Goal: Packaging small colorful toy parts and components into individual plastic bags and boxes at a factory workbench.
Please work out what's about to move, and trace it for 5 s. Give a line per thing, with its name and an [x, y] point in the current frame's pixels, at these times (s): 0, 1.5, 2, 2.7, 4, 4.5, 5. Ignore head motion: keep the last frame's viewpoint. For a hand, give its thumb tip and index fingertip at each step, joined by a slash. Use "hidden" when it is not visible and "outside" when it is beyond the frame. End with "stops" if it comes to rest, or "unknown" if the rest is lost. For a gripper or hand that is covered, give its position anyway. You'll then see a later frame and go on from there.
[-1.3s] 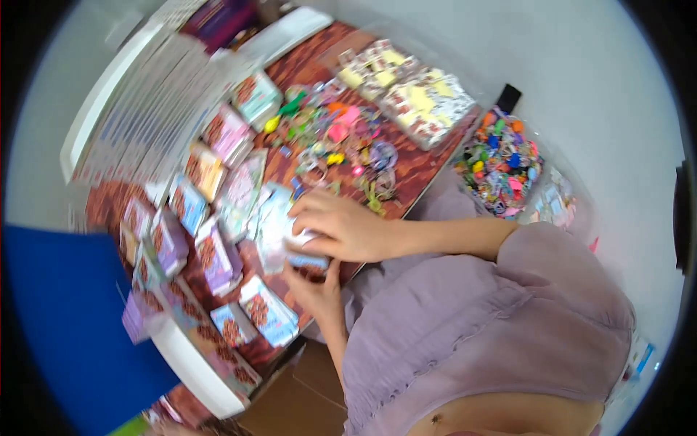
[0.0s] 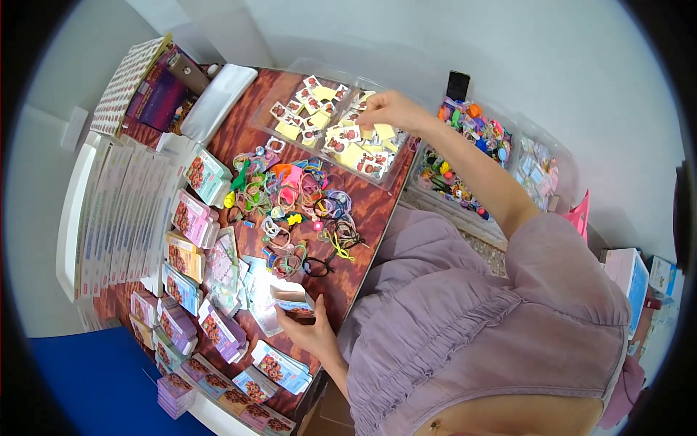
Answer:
small light blue cartoon-printed box: [294, 302] [293, 307] [288, 311] [314, 279] [313, 282] [301, 285] [313, 285]
left hand: [315, 299]/[277, 303] [316, 303]/[277, 304] [313, 308]/[277, 305] [336, 278]/[291, 277] [336, 274]/[288, 277] [328, 282]/[282, 284] [326, 291]/[289, 289]
right hand: [357, 119]/[370, 121] [390, 138]/[387, 127] [388, 112]/[391, 113] [317, 262]/[312, 257] [268, 283]/[262, 283] [313, 294]/[306, 279] [307, 270]/[298, 259]

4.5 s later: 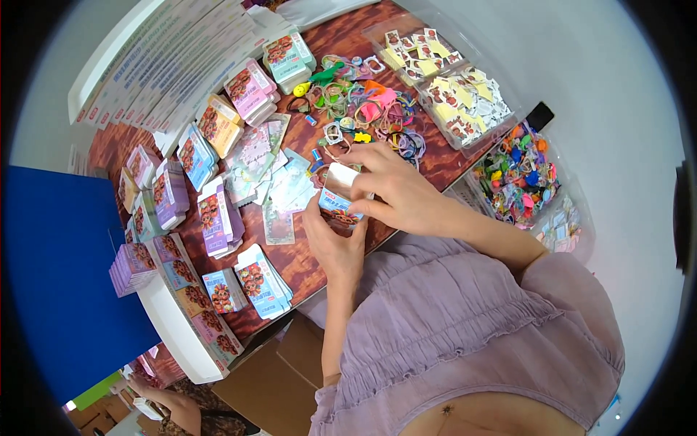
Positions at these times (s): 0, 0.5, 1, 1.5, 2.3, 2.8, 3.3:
small light blue cartoon-printed box: [341, 203] [356, 207] [372, 213] [371, 220] [377, 229] stops
left hand: [362, 214]/[318, 193] [362, 221]/[324, 201] [361, 227]/[332, 194] [360, 230]/[333, 202] [364, 242]/[350, 205] [363, 242]/[350, 208] [365, 237]/[353, 211]
right hand: [354, 215]/[354, 196] [365, 187]/[361, 171] [382, 191]/[374, 183] [376, 204]/[369, 195] [394, 213]/[377, 207] [382, 218]/[362, 210] [379, 217]/[365, 213]

